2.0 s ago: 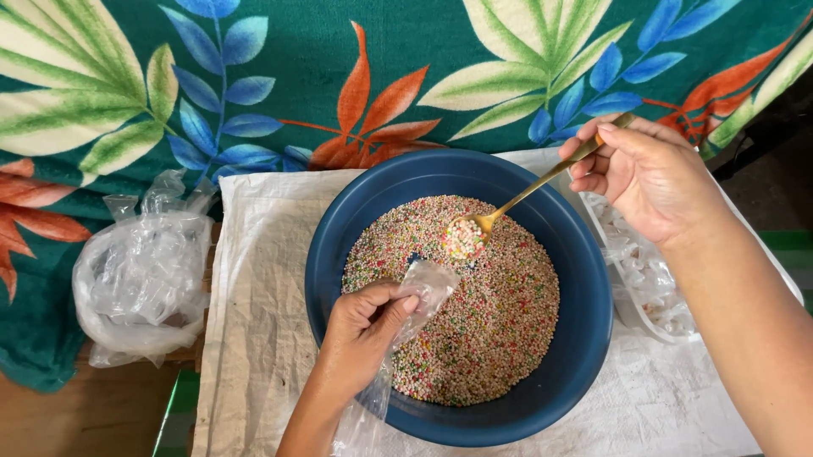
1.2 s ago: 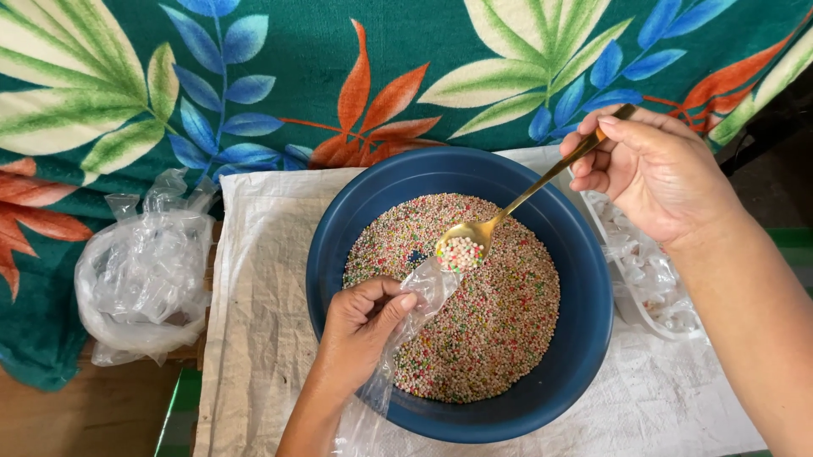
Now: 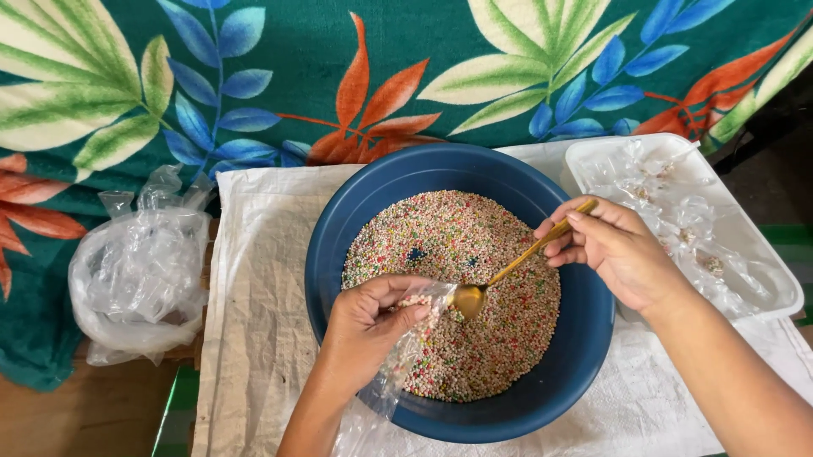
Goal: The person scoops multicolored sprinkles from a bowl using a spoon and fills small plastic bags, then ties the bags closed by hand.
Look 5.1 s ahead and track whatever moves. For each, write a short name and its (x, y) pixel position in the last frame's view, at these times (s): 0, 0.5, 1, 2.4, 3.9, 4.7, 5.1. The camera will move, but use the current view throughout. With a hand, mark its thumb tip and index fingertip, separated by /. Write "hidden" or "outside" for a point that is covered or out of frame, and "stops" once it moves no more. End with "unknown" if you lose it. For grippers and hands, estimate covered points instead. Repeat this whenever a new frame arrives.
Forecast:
gold long-handled spoon: (521, 259) (490, 347) stops
small clear plastic bag: (396, 362) (420, 299) (484, 200) (465, 206) (492, 231) (497, 280) (498, 304)
left hand: (429, 311)/(433, 284) (472, 220)/(467, 176) (467, 207)/(455, 143) (497, 191)/(516, 203) (454, 298)/(473, 281) (434, 332)/(432, 368) (489, 281)/(467, 283)
right hand: (571, 218)/(555, 220) (519, 422)/(492, 387) (511, 109)/(525, 102) (483, 149)/(489, 156) (443, 298)/(410, 276) (607, 152)/(615, 192) (648, 250)/(632, 333)

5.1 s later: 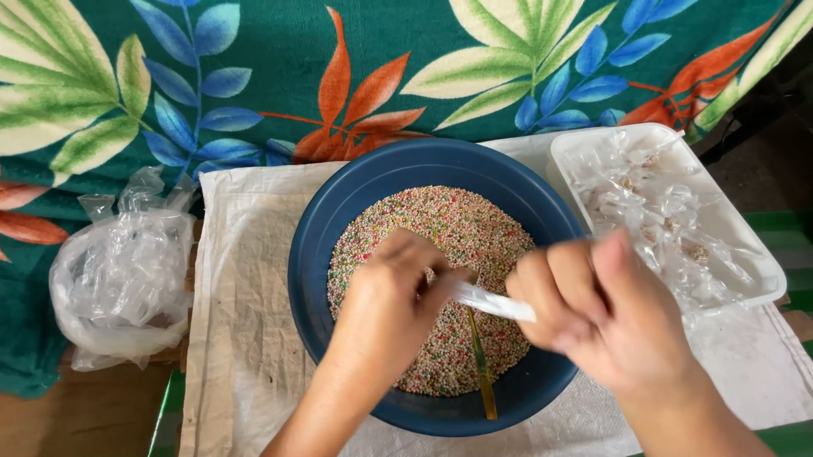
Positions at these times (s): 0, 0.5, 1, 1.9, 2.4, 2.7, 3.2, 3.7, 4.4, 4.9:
small clear plastic bag: (473, 297) (443, 317) (433, 274) (439, 275) (447, 291) (457, 299) (462, 312) (676, 175) hidden hidden
left hand: (467, 275)/(446, 277) (466, 301)/(459, 286) (441, 270)/(433, 276) (431, 278)/(430, 273) (475, 318)/(442, 297) (448, 310)/(443, 307) (456, 343)/(448, 317) (444, 336)/(437, 308) (96, 276)/(91, 266) (114, 253)/(119, 255)
right hand: (611, 238)/(601, 322) (528, 216)/(537, 273) (435, 302)/(446, 290) (464, 291)/(459, 296) (466, 284)/(464, 274) (486, 280)/(478, 294) (502, 308)/(505, 299) (680, 153)/(676, 143) (487, 351)/(450, 358) (480, 349)/(457, 359)

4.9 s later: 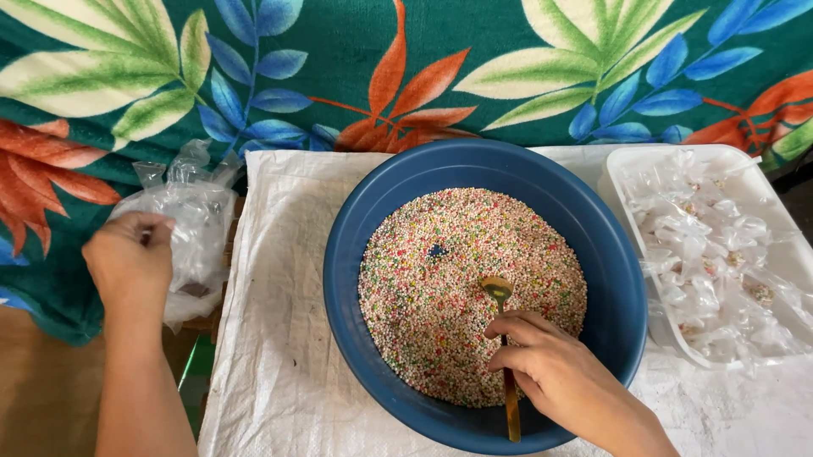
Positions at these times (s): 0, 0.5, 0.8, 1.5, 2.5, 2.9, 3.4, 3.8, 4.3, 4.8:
gold long-handled spoon: (506, 355) (509, 351) (480, 335) (480, 331) (501, 266) (572, 226) (577, 199) (554, 205) (535, 301) (603, 220)
small clear plastic bag: (171, 235) (146, 164) (389, 205) (451, 320) (425, 315) (420, 318) stops
left hand: (164, 223)/(168, 226) (75, 116)/(101, 138) (372, 251)/(369, 251) (452, 259)/(460, 252) (438, 279)/(433, 283) (429, 282)/(440, 264) (446, 298)/(433, 263) (448, 299)/(433, 248) stops
right hand: (513, 366)/(488, 373) (518, 360)/(494, 365) (485, 344)/(445, 285) (459, 346)/(458, 347) (531, 232)/(518, 235) (650, 178)/(635, 176) (669, 133)/(653, 128) (653, 147)/(637, 146) (582, 265)/(567, 262) (727, 179)/(708, 168)

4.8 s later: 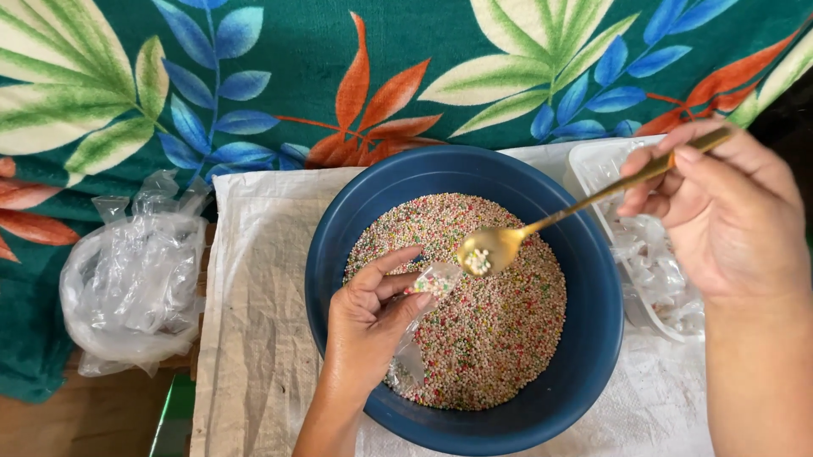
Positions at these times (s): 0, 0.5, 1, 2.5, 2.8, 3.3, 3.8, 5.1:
gold long-handled spoon: (572, 209) (508, 299) (486, 344) stops
small clear plastic bag: (410, 328) (408, 326) (453, 275) (461, 239) (456, 219) (496, 231) (495, 233) (493, 298)
left hand: (431, 298)/(419, 251) (421, 295)/(412, 248) (464, 272)/(443, 214) (430, 301)/(413, 240) (468, 218)/(490, 240) (467, 299)/(473, 331) (444, 334)/(452, 376) (439, 352)/(409, 372)
right hand: (677, 161)/(658, 152) (512, 335)/(485, 338) (496, 243)/(494, 243) (477, 193)/(475, 190) (465, 174)/(469, 187) (550, 77)/(556, 82) (554, 69)/(565, 74) (650, 145)/(633, 220)

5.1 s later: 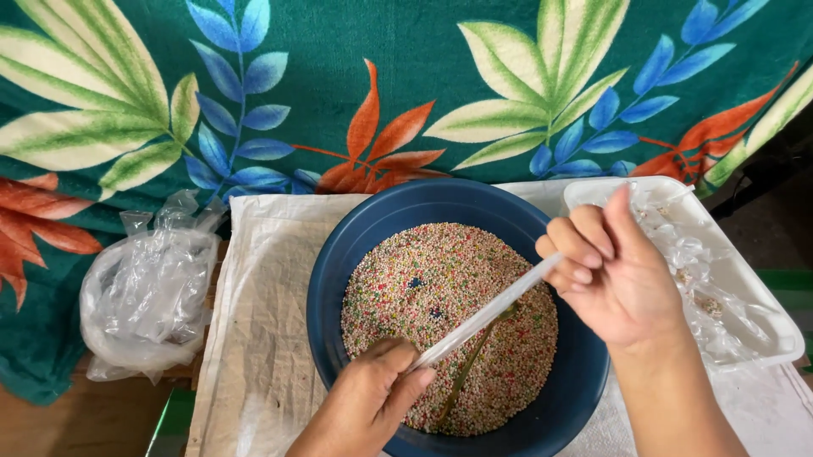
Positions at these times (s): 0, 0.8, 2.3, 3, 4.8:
small clear plastic bag: (480, 320) (441, 375) (440, 299) (428, 305) hidden
left hand: (429, 370)/(400, 388) (453, 362)/(451, 359) (431, 322)/(428, 313) (438, 326)/(440, 318) (438, 363)/(429, 350)
right hand: (620, 186)/(609, 253) (505, 279)/(516, 337) (445, 327)/(449, 320) (448, 329)/(450, 324) unknown

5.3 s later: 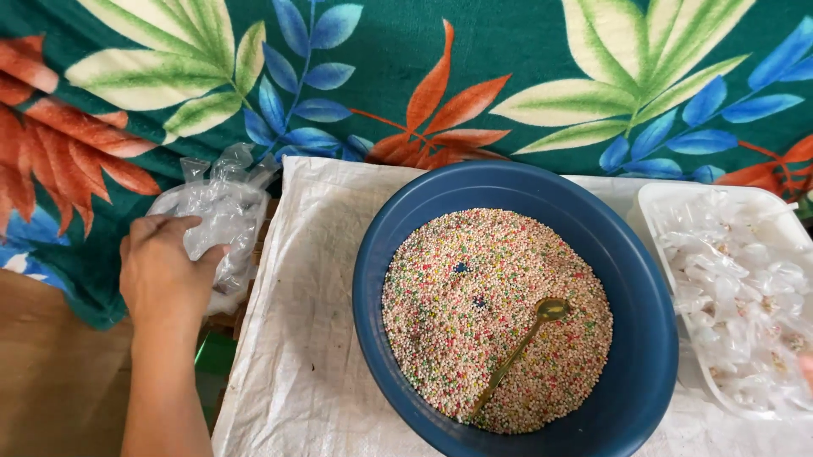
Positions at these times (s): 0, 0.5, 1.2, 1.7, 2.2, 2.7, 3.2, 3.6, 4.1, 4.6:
gold long-handled spoon: (517, 354) (517, 354) (517, 354) (520, 349) (548, 292) (590, 284) (628, 229) (630, 230) (603, 288) (608, 290)
small clear plastic bag: (203, 235) (143, 211) (353, 251) (450, 306) (452, 312) (464, 323) (465, 325) (466, 321) (461, 301) (505, 245)
left hand: (223, 250)/(200, 223) (129, 196)/(119, 199) (364, 242)/(357, 239) (461, 299)/(459, 281) (455, 298)/(461, 294) (478, 327)/(461, 290) (468, 314)/(465, 289) (459, 308)/(447, 295) (474, 316)/(466, 293) (498, 242)/(504, 234)

